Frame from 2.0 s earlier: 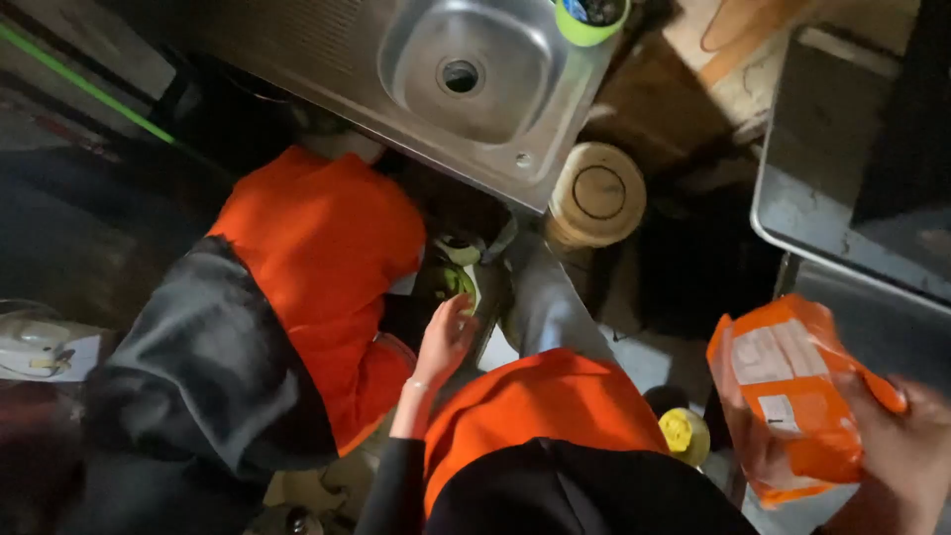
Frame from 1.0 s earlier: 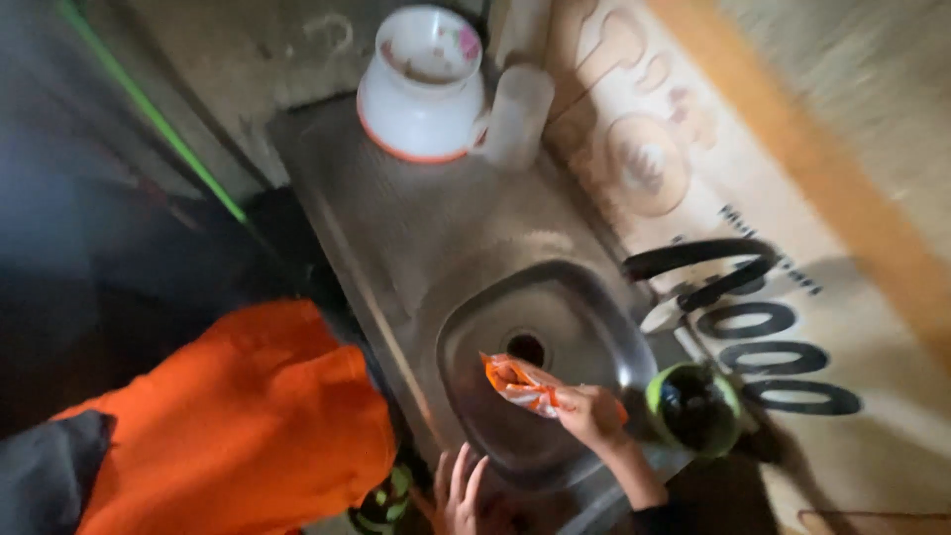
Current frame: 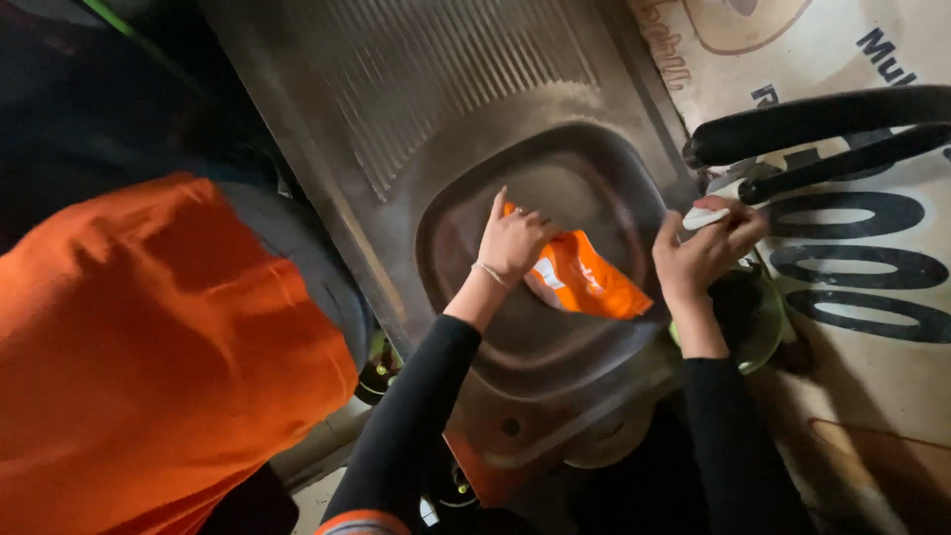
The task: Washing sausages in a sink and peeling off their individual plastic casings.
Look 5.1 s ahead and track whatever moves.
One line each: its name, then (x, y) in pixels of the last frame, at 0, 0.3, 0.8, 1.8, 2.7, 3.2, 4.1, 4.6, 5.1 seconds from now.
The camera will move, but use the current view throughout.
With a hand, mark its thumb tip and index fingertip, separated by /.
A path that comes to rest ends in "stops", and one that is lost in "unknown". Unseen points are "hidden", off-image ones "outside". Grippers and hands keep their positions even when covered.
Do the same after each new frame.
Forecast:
orange plastic sausage bag: (582, 278) (581, 274) (594, 258) (548, 252) (548, 252) (548, 252) (548, 252) (548, 252) (544, 276)
left hand: (546, 233)/(551, 235) (553, 223)/(550, 225) (576, 215)/(584, 212) (552, 213)/(569, 170) (449, 392)/(437, 360) outside outside (297, 336)/(306, 330) (527, 262)/(536, 238)
right hand: (681, 218)/(703, 209) (691, 211)/(700, 208) (625, 186)/(623, 181) (556, 195)/(552, 165) (468, 295)/(469, 274) (411, 362)/(425, 326) (404, 356)/(425, 319) (408, 361)/(441, 313) (427, 340)/(446, 319)

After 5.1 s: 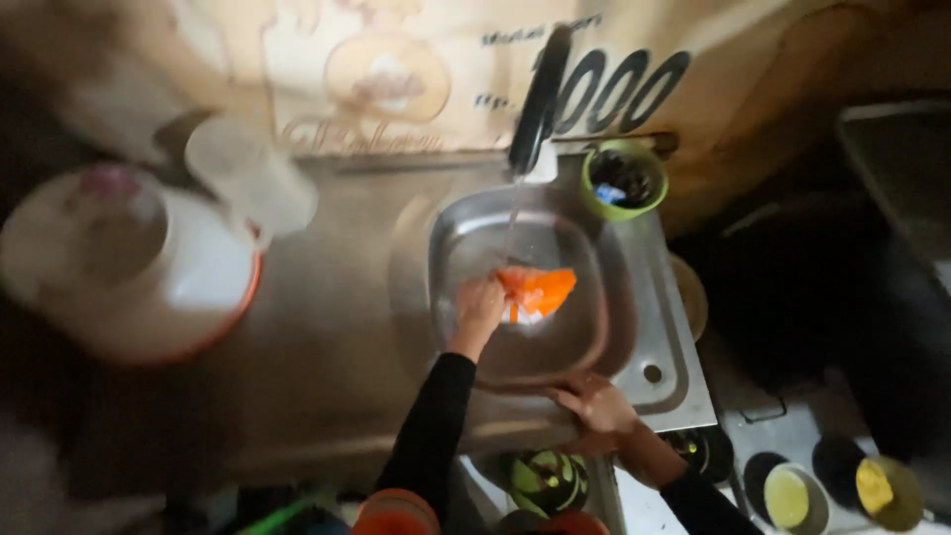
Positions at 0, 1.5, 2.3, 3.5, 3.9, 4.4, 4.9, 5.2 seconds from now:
orange plastic sausage bag: (532, 293) (514, 242) (522, 235) (522, 260) (511, 238) (506, 247) (498, 233) (486, 247)
left hand: (514, 302)/(498, 286) (489, 269)/(488, 254) (470, 256)/(465, 251) (504, 283)/(513, 246) (504, 259)/(494, 259) (496, 289)/(481, 299) (506, 267)/(493, 267) (517, 258)/(511, 243)
right hand: (554, 413)/(543, 389) (501, 255)/(504, 256) (487, 261)/(500, 252) (541, 262)/(537, 265) (525, 253)/(528, 236) (503, 284)/(509, 287) (514, 255)/(517, 260) (505, 233)/(514, 235)

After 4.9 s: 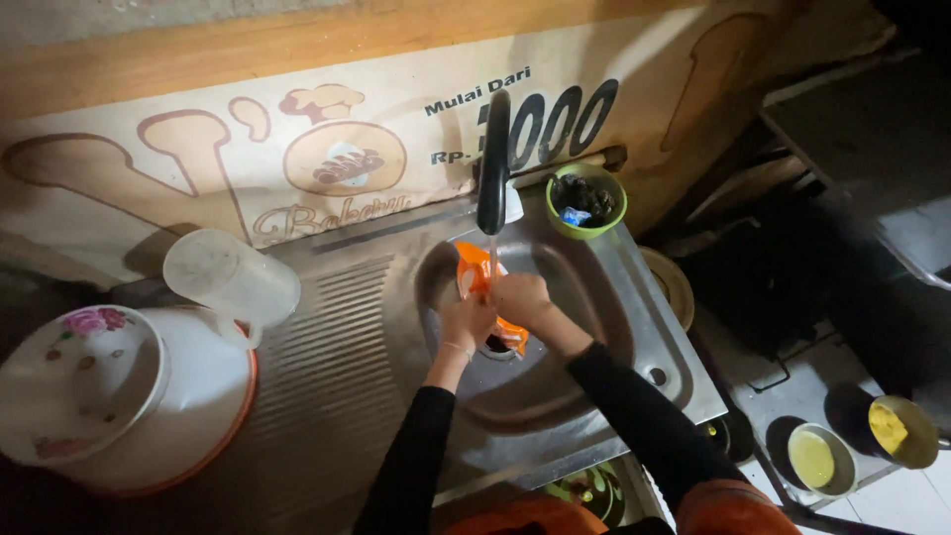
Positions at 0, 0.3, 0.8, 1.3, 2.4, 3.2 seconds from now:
orange plastic sausage bag: (484, 290) (477, 310) stops
pink sausage: hidden hidden hidden hidden (484, 323) (435, 281)
left hand: (496, 309)/(484, 311) (505, 297)/(496, 285) (494, 305)/(492, 293) (489, 323)/(485, 305) (504, 334)/(497, 330) (462, 285)/(455, 276)
right hand: (501, 295)/(505, 298) (489, 280)/(497, 279) (480, 252)/(464, 259) (470, 286)/(463, 290) (484, 303)/(479, 305) (512, 316)/(503, 316)

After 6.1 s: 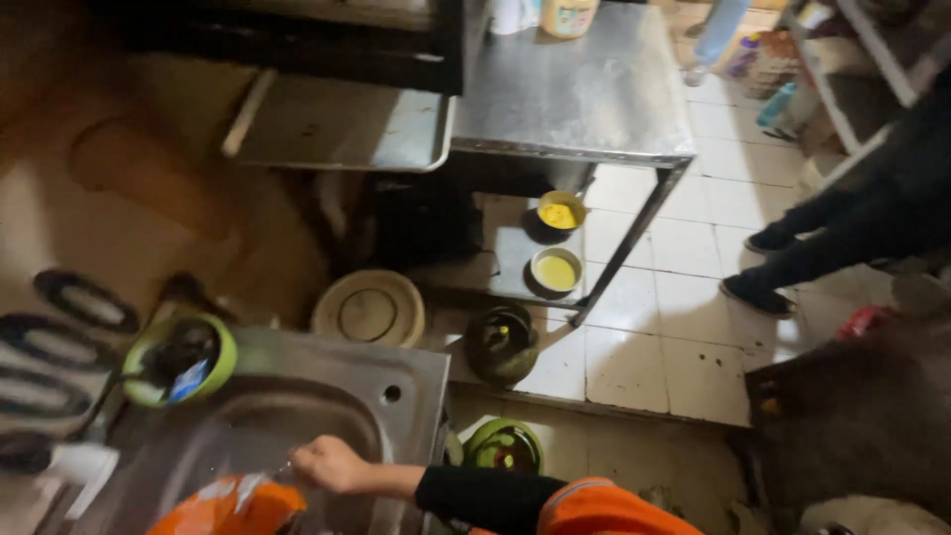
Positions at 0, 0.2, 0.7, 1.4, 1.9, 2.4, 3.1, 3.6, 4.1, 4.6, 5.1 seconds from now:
orange plastic sausage bag: (230, 508) (213, 510) (202, 524) stops
pink sausage: hidden hidden outside outside outside outside outside outside (189, 530) (165, 528) (171, 527)
right hand: (291, 454)/(301, 478) (275, 482)/(273, 477) outside/(116, 524) (140, 533)/outside outside outside outside outside outside/(141, 533) outside/(142, 523) outside/(150, 534)

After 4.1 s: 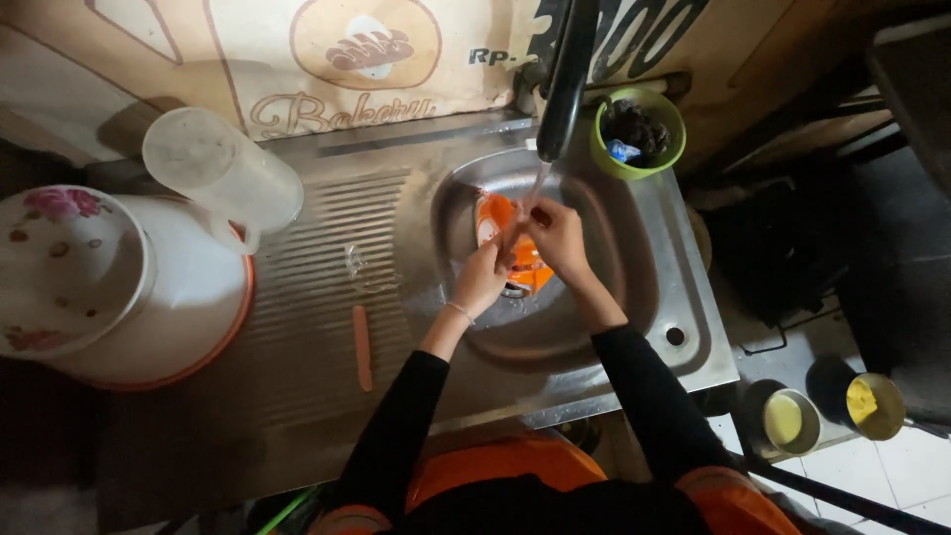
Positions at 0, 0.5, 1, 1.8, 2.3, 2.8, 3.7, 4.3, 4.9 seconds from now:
pink sausage: (511, 238) (516, 223) (517, 226) (508, 240) (517, 243) (481, 268) (335, 319) (354, 318) (317, 364)
left hand: (519, 259)/(513, 243) (513, 231)/(513, 239) (514, 232)/(515, 247) (527, 236)/(504, 240) (505, 236)/(518, 246) (458, 252)/(480, 276) (296, 318)/(325, 310) (316, 322)/(352, 304) (241, 369)/(265, 349)
right hand: (519, 218)/(521, 213) (520, 218)/(536, 214) (519, 223)/(525, 222) (513, 240)/(522, 222) (535, 232)/(538, 236) (477, 308)/(482, 309) (386, 297)/(383, 303) (354, 314)/(360, 344) (317, 368)/(321, 366)

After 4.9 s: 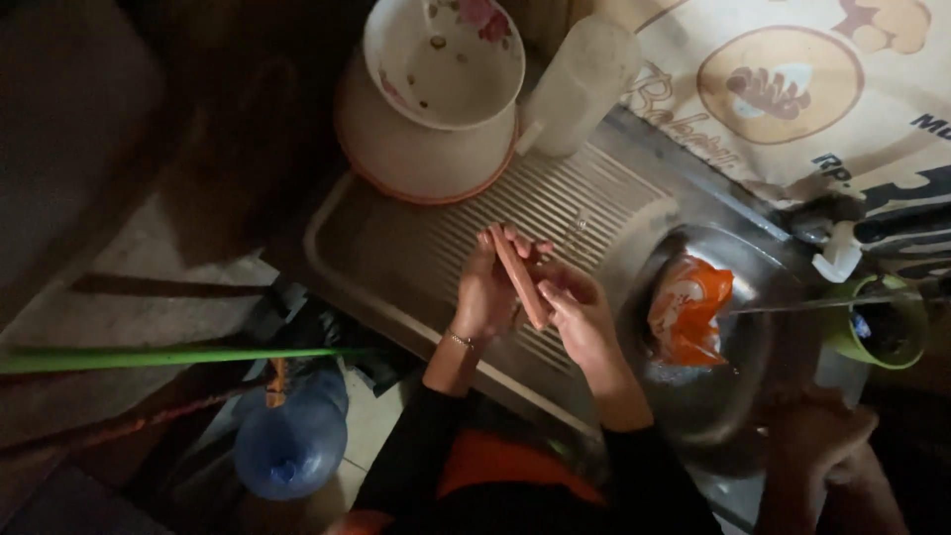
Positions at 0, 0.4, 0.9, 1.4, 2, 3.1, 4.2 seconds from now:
pink sausage: (519, 276) (495, 282) (522, 261) (552, 273) (534, 277) (540, 288) (549, 283)
clear plastic sausage casing: hidden (552, 318) (577, 315) (605, 302) (565, 318) (608, 258) (608, 258)
left hand: (484, 233)/(516, 235) (466, 236)/(491, 236) (473, 236)/(504, 225) (512, 245)/(533, 237) (505, 233)/(529, 248) (541, 295)/(551, 258) (722, 262)/(714, 267)
right hand: (535, 282)/(534, 282) (509, 322)/(522, 286) (549, 298)/(566, 290) (594, 300)/(602, 303) (569, 321)/(561, 324) (705, 292)/(716, 300) (676, 327)/(695, 319)

